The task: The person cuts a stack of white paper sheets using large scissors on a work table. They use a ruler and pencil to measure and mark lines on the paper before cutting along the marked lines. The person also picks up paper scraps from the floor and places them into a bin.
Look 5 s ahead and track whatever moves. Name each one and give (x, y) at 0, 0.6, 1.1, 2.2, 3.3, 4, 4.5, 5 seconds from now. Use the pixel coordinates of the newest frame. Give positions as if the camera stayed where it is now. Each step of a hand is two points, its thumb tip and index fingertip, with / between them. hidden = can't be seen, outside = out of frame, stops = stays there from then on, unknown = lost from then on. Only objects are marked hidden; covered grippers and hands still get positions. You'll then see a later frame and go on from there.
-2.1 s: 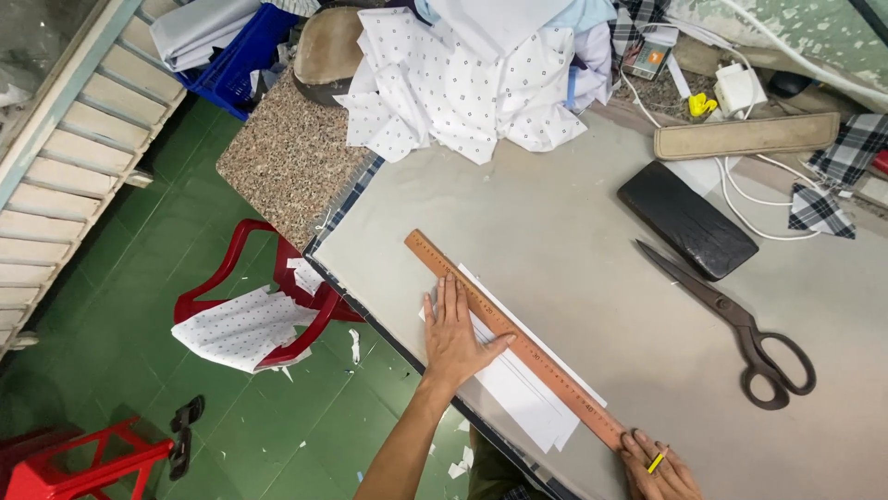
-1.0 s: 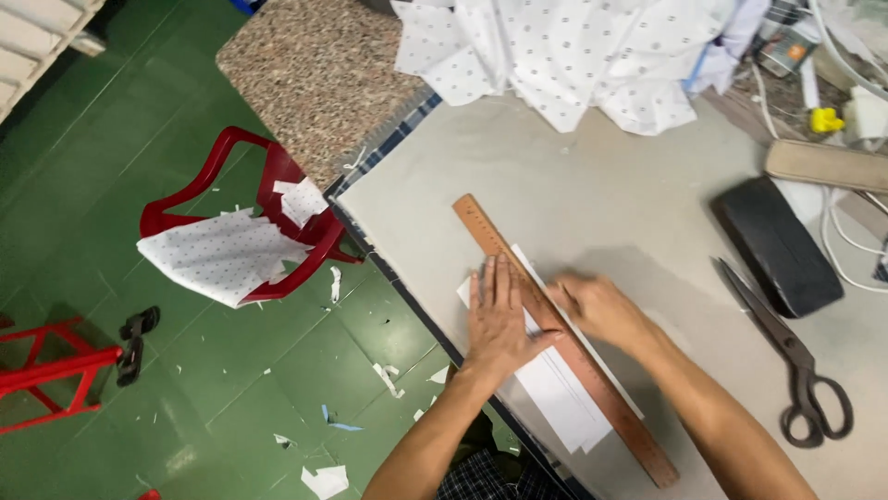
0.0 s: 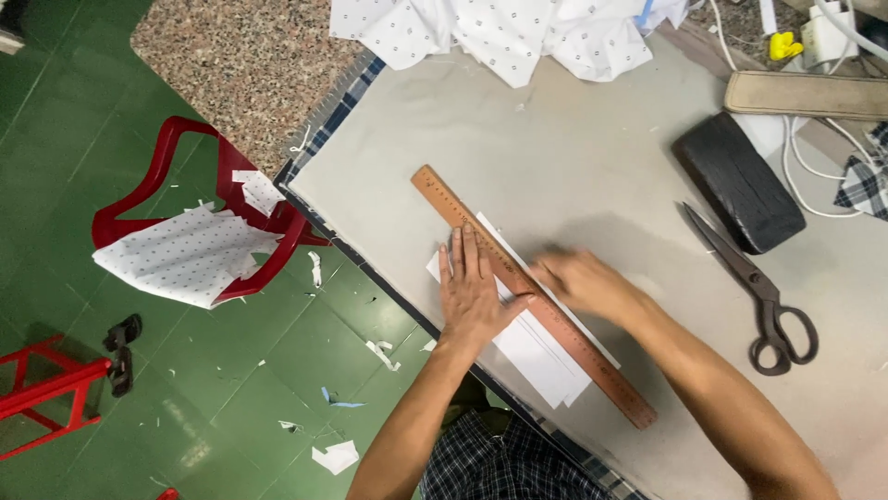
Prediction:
wooden ruler: (534, 296) (542, 308) (529, 332) (518, 342) stops
short yellow pencil: hidden hidden (655, 399) (627, 445) stops
left hand: (536, 303)/(480, 238) (540, 309)/(478, 242) (526, 331)/(463, 274) (514, 341)/(462, 280) stops
right hand: (532, 276)/(549, 285) (621, 374)/(622, 374) (600, 432)/(640, 391) (595, 446)/(608, 436) (597, 447)/(611, 441) (597, 448)/(608, 441) (598, 453)/(608, 444) (604, 457)/(609, 445)

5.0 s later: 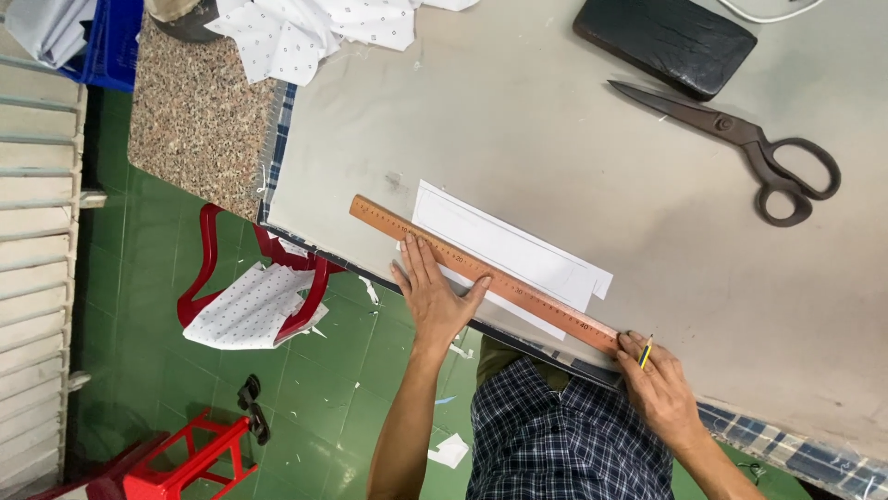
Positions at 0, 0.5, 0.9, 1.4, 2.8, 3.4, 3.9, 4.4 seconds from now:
wooden ruler: (493, 278) (488, 277) (486, 275) (476, 280) (460, 283) (461, 283) (499, 280) (510, 223)
short yellow pencil: (647, 351) (646, 352) (649, 344) (579, 290) (559, 285) (441, 188) (625, 160) (634, 123)
left hand: (490, 278)/(419, 238) (490, 277)/(419, 238) (491, 276)/(421, 238) (490, 280)/(424, 241) (486, 278)/(424, 239) (481, 278)/(420, 242) (498, 293)/(485, 248) (487, 234)/(501, 222)
right hand: (624, 367)/(621, 353) (629, 363)/(622, 348) (624, 359)/(623, 339) (568, 298)/(570, 293) (554, 292)/(567, 296) (447, 188)/(442, 182) (633, 171)/(650, 149) (784, 217)/(779, 182)

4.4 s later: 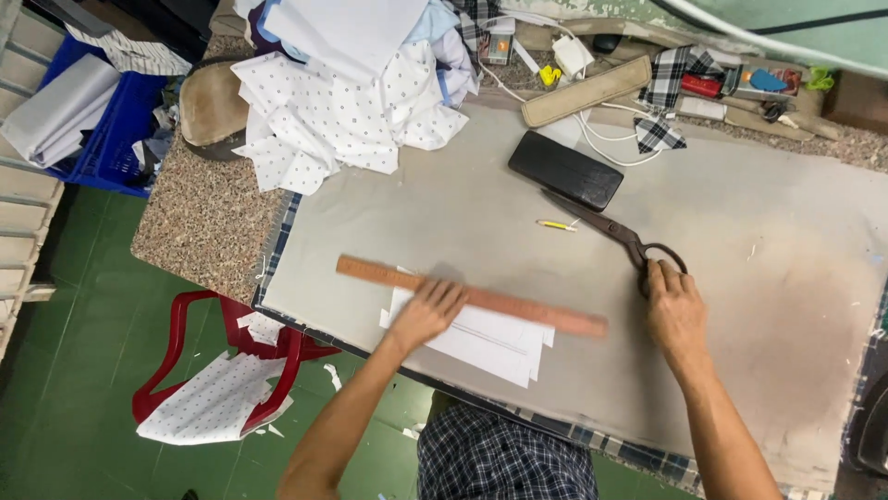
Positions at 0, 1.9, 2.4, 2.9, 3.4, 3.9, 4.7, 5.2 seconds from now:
wooden ruler: (472, 296) (487, 236) stops
large dark scissors: (620, 235) (618, 421) (593, 418) (594, 416) (594, 416) (598, 416) (566, 391) (568, 393)
left hand: (454, 307)/(465, 297) (506, 363)/(466, 342) (496, 362)/(459, 344) (496, 360)/(458, 343) (497, 359)/(459, 343) (496, 359)/(458, 343) (486, 360)/(456, 341) (460, 335)/(427, 313)
right hand: (664, 288)/(655, 263) (667, 469)/(648, 450) (611, 465)/(605, 451) (612, 463)/(609, 452) (607, 462)/(606, 448) (611, 461)/(617, 452) (579, 431)/(584, 430) (579, 434)/(582, 429)

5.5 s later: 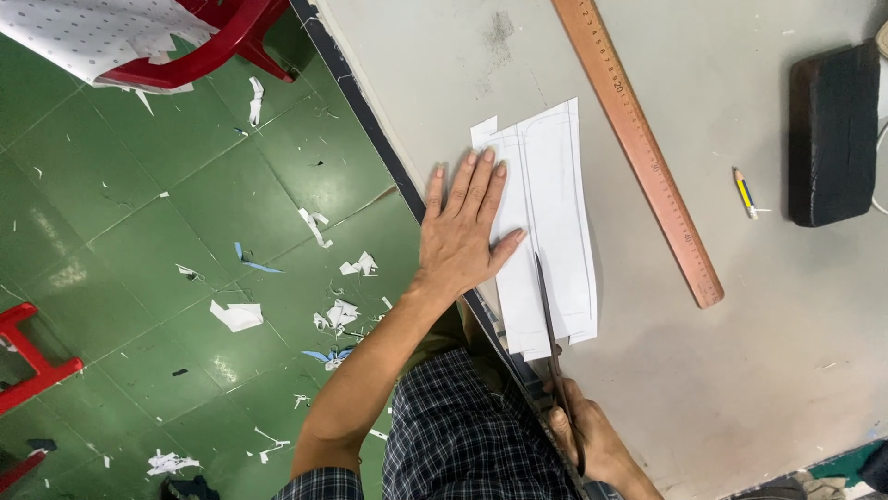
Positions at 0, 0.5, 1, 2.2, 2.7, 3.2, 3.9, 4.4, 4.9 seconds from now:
large dark scissors: (554, 354) (553, 355) (554, 355) (544, 308) (545, 308) (545, 309) (539, 267) stops
left hand: (525, 228)/(503, 163) (525, 227)/(504, 162) (523, 225)/(502, 160) (514, 197)/(504, 139) stops
right hand: (552, 410)/(539, 386) (547, 408)/(539, 392) (550, 406)/(535, 384) (540, 363)/(530, 355) (537, 362)/(533, 365) (535, 363)/(534, 367) (530, 323)/(524, 320) (531, 320)/(528, 322) (529, 321)/(530, 327)

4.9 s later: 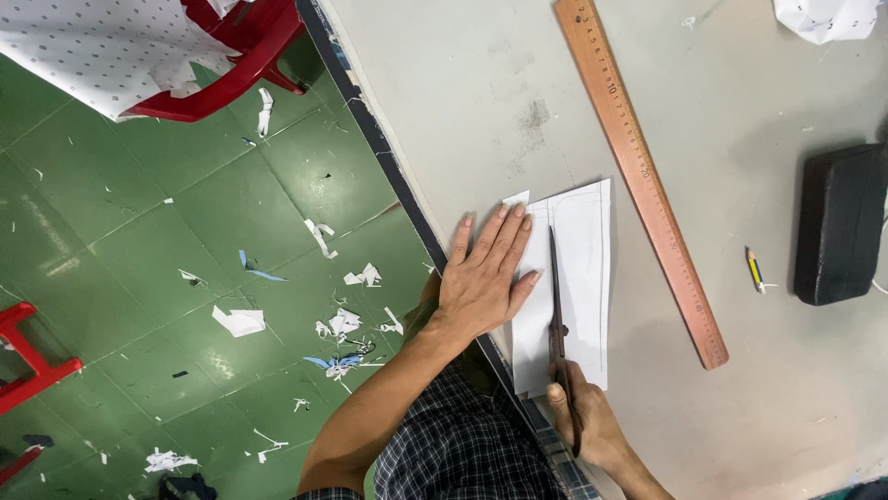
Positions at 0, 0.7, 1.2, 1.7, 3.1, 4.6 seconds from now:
large dark scissors: (559, 332) (559, 315) (561, 309) (703, 339) (711, 333) (519, 385)
white paper stack with pencil lines: (561, 289) (559, 291) (560, 293) (576, 300) (576, 300) (588, 308)
narrow white paper strip: hidden hidden hidden (518, 303) (495, 293) (659, 224)
left hand: (541, 272)/(531, 217) (540, 273)/(530, 217) (540, 278)/(528, 217) (550, 290)/(541, 235) (498, 313)/(527, 294) (575, 360)/(619, 346)
right hand: (548, 386)/(545, 384) (553, 373)/(544, 365) (552, 366)/(549, 363) (664, 384)/(697, 376) (653, 368)/(685, 372) (468, 401)/(461, 362)

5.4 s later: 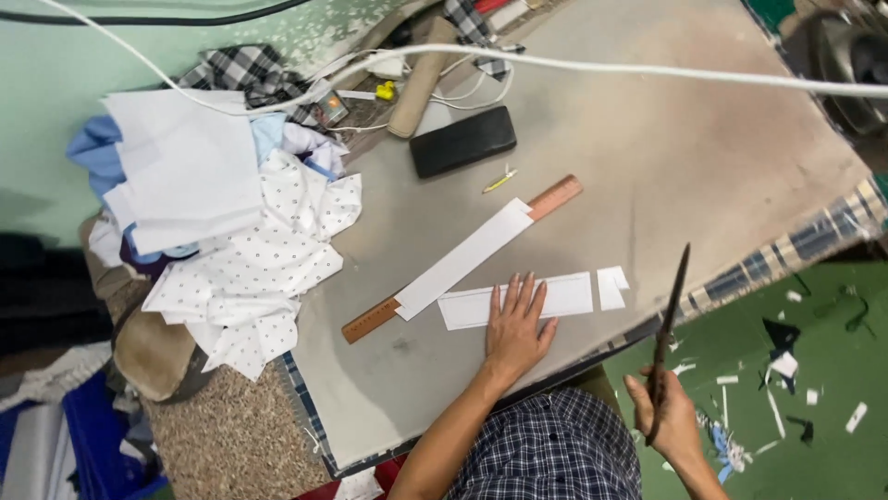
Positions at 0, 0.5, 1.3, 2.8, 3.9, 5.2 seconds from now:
large dark scissors: (665, 333) (622, 203) (605, 191) (589, 289) (627, 261) (630, 259)
white paper stack with pencil lines: (516, 300) (521, 303) (560, 296) stops
narrow white paper strip: (463, 258) (463, 258) (465, 261) (498, 329) (483, 331) (453, 368)
left hand: (557, 320)/(545, 282) (555, 306)/(532, 282) (506, 260)/(462, 255) (534, 312)/(502, 316) (503, 326)/(465, 340) (490, 350)/(453, 366)
right hand: (630, 383)/(640, 378) (641, 244)/(653, 226) (628, 229)/(638, 200) (627, 316)/(636, 317) (676, 287)/(675, 274) (680, 290)/(667, 274)

